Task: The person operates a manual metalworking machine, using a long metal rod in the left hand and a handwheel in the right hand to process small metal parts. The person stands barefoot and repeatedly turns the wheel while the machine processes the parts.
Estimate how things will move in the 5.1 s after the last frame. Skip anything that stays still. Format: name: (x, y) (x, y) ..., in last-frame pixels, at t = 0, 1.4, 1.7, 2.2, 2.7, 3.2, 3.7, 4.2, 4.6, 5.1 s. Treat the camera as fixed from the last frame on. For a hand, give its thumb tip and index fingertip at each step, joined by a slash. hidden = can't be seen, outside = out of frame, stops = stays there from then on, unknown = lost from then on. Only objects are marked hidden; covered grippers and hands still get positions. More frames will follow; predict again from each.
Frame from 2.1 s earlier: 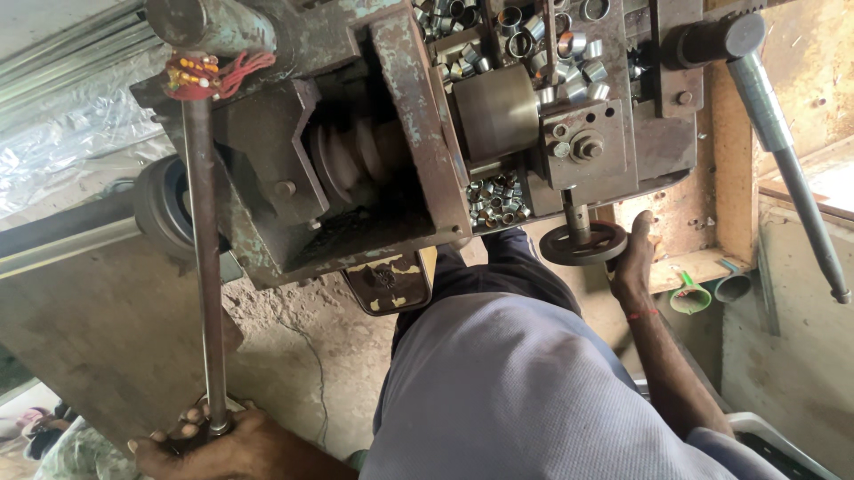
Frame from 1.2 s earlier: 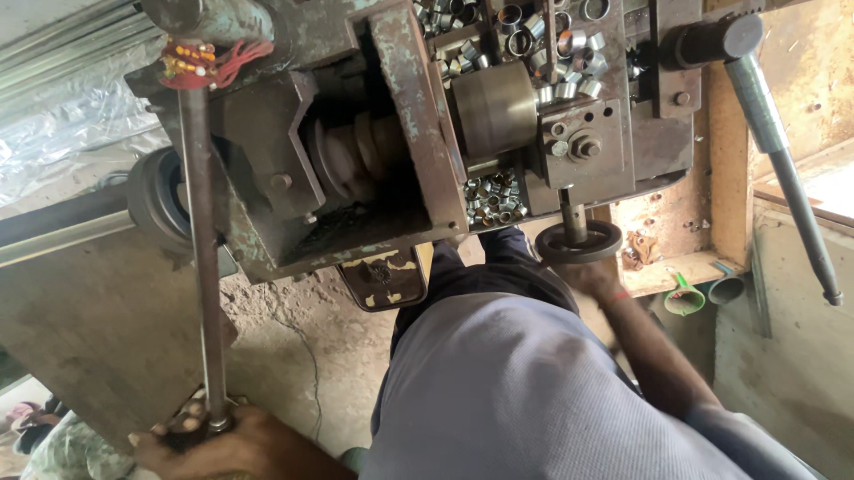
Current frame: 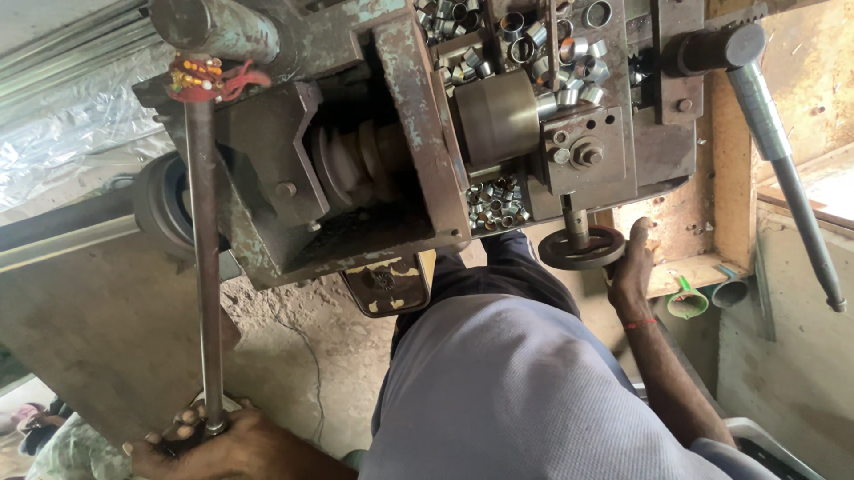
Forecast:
left hand: (174, 417)/(143, 433) (188, 438)/(146, 448) (175, 445)/(132, 451) (178, 428)/(140, 444) (182, 432)/(149, 445) (177, 444)/(141, 453) (181, 431)/(155, 445) (166, 440)/(135, 454) (168, 430)/(138, 440) (165, 433)/(141, 444)
right hand: (649, 221)/(598, 235) (556, 258)/(555, 251) (589, 252)/(586, 241) (645, 225)/(594, 232) (649, 218)/(595, 231) (591, 249)/(583, 241) (586, 251)/(578, 240) (569, 255)/(569, 246) (642, 227)/(594, 238) (645, 221)/(595, 232)

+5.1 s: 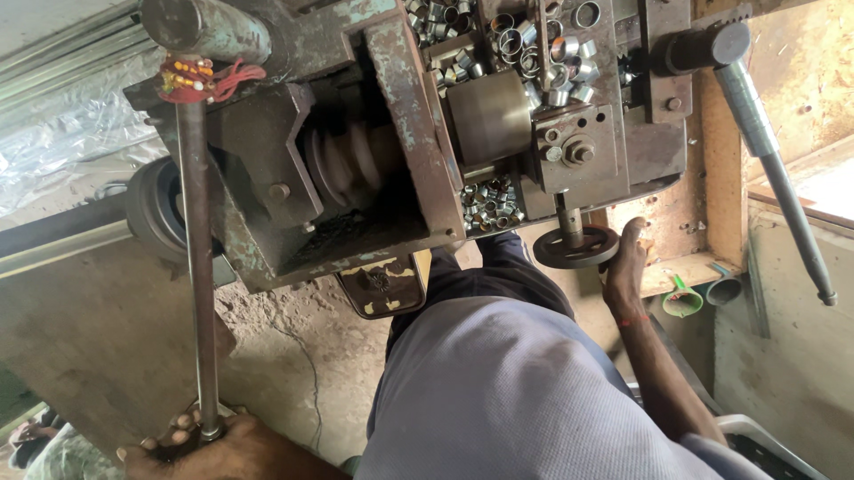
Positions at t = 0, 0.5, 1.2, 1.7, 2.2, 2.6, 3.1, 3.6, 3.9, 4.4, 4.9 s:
left hand: (163, 432)/(140, 442) (173, 442)/(135, 440) (183, 444)/(139, 448) (164, 414)/(141, 417) (170, 417)/(144, 423) (186, 444)/(140, 448) (179, 439)/(142, 445) (181, 437)/(134, 447) (165, 430)/(123, 442) (177, 437)/(139, 446) (178, 442)/(130, 449)
right hand: (642, 220)/(593, 231) (602, 252)/(591, 250) (564, 278)/(565, 263) (608, 246)/(578, 249) (649, 221)/(596, 235) (581, 251)/(570, 260) (563, 279)/(556, 278) (567, 276)/(556, 272) (554, 264)/(549, 263) (649, 222)/(593, 235) (605, 240)/(580, 251)

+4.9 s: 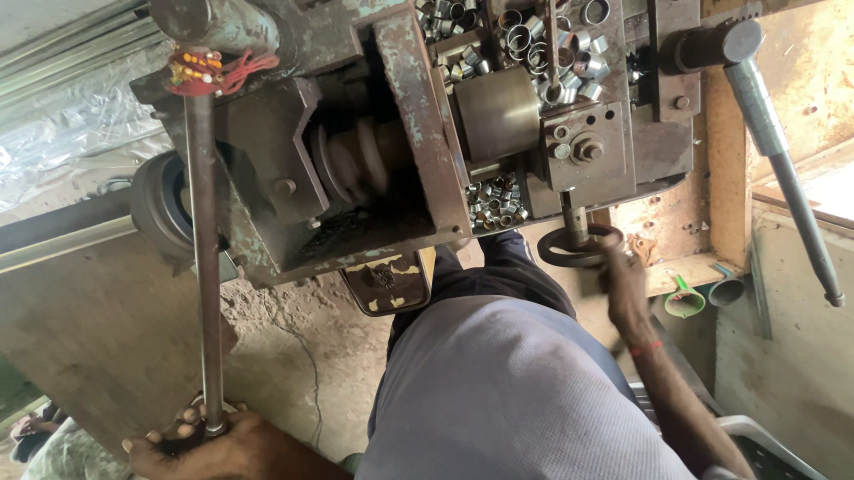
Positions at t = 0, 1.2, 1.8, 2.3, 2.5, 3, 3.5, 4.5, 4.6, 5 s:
left hand: (179, 440)/(131, 446) (166, 422)/(130, 435) (174, 439)/(139, 444) (143, 447)/(137, 432) (167, 430)/(132, 433) (185, 428)/(148, 440) (165, 420)/(134, 425) (171, 431)/(137, 435) (173, 439)/(131, 446) (166, 434)/(124, 443)
right hand: (606, 238)/(581, 249) (597, 259)/(589, 245) (646, 223)/(593, 231) (631, 234)/(594, 248) (543, 262)/(544, 259) (556, 256)/(554, 255) (597, 261)/(589, 248) (648, 217)/(591, 230) (645, 220)/(591, 232) (567, 248)/(565, 236)

